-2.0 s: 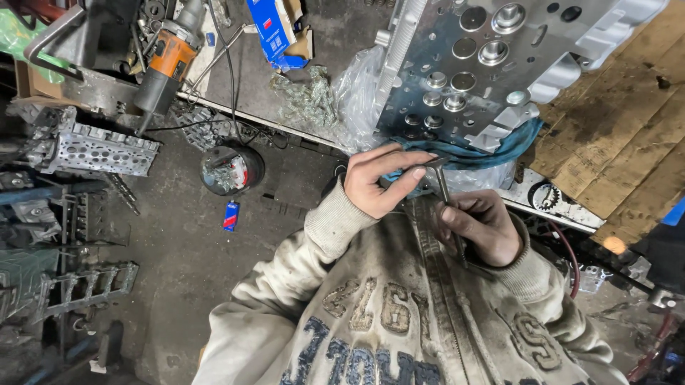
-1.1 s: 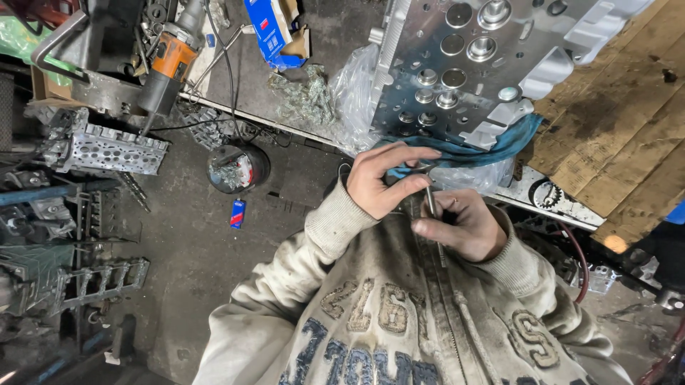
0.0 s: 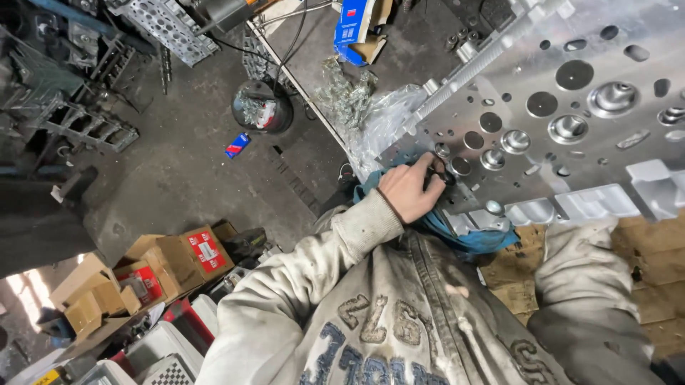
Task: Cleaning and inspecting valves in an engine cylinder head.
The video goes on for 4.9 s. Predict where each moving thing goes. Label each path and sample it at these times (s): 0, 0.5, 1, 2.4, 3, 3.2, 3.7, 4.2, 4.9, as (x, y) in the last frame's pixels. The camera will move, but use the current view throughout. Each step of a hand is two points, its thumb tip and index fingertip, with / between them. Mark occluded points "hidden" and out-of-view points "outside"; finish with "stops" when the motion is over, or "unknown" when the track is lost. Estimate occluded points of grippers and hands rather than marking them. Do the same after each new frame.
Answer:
steel engine valve: (438, 170) (442, 169) (437, 168) (331, 133) (335, 125) (320, 111) (313, 99) (307, 144) (306, 172)
crumpled clear plastic valve wrapper: (348, 98) (348, 98) (348, 98) (382, 119) (391, 108) (377, 100) (339, 135) (332, 142) (324, 175)
left hand: (438, 179)/(432, 163) (454, 176)/(434, 161) (427, 188)/(416, 175) (325, 115)/(330, 118) (350, 121)/(355, 110) (341, 104)/(354, 74) (330, 113)/(332, 105) (317, 142)/(336, 114) (323, 156)/(329, 155)
right hand: outside outside/(674, 84) unknown

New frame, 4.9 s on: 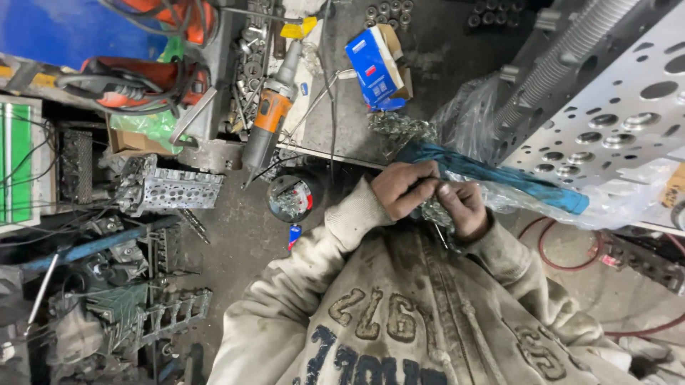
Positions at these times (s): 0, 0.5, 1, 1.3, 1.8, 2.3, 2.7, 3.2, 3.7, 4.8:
steel engine valve: (430, 214) (425, 225) (431, 238) (435, 247) (443, 263) (441, 226) (440, 221) (452, 205) (457, 216) (440, 202)
crumpled clear plastic valve wrapper: (437, 205) (438, 208) (448, 253) (453, 260) (454, 235) (466, 197) (472, 179) (488, 163) (492, 187) (468, 173)
left hand: (435, 191)/(433, 187) (436, 195)/(434, 192) (436, 237)/(431, 233) (438, 240)/(431, 242) (431, 223)/(427, 228) (453, 206)/(447, 192) (446, 189)/(444, 188) (458, 177)/(454, 175) (465, 198)/(461, 194) (440, 169)/(431, 179)
right hand: (446, 192)/(433, 203) (435, 200)/(423, 211) (435, 243)/(438, 261) (442, 245)/(438, 261) (442, 240)/(450, 232) (466, 195)/(465, 196) (470, 188)/(494, 166) (489, 167)/(491, 163) (488, 207)/(480, 195) (478, 187)/(471, 179)

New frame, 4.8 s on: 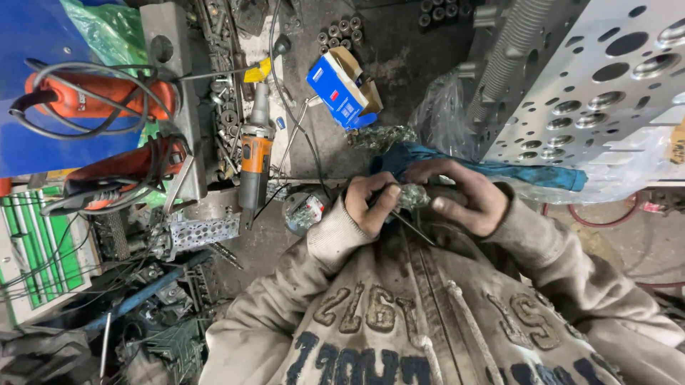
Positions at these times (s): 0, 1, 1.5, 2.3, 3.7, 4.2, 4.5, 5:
steel engine valve: (405, 221) (410, 220) (417, 203) hidden (398, 176) (388, 165) (396, 177) hidden
crumpled clear plastic valve wrapper: (412, 197) (416, 204) (412, 184) hidden (428, 156) (425, 135) (421, 129) (405, 90)
left hand: (397, 191)/(392, 200) (407, 196)/(403, 178) (416, 185)/(409, 171) (446, 187)/(427, 183) (395, 149)/(405, 145) (399, 137)/(388, 132) (412, 167)/(392, 148) (413, 160)/(392, 139)
right hand: (434, 202)/(428, 195) (417, 190)/(409, 207) (428, 197)/(426, 178) (432, 175)/(430, 174) (437, 146)/(437, 154) (437, 122)/(446, 123) (439, 99)/(442, 116) (415, 90)/(423, 83)

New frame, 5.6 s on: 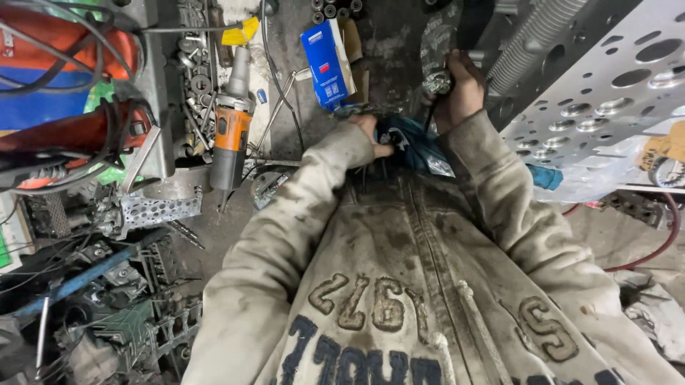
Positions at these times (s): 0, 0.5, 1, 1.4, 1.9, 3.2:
steel engine valve: hidden (369, 162) (370, 161) (375, 168) (337, 137) (374, 130)
second steel engine valve: (431, 107) (411, 138) (383, 131) (368, 139) (343, 146) (375, 160)
crumpled clear plastic valve wrapper: (437, 53) (426, 82) (428, 85) (400, 110) (400, 110) hidden
oily clear plastic valve sleeve: (359, 111) (377, 88) (364, 88) (371, 87) (316, 123) (327, 140)
left hand: (387, 153)/(375, 128) (378, 146)/(365, 134) (387, 145)/(373, 129) (383, 149)/(368, 132) (315, 124)/(306, 124) (334, 142)/(342, 144)
right hand: (454, 54)/(445, 60) (426, 88)/(419, 93) (436, 86)/(390, 79) (451, 97)/(391, 91) (362, 180)/(363, 128) (390, 179)/(405, 180)

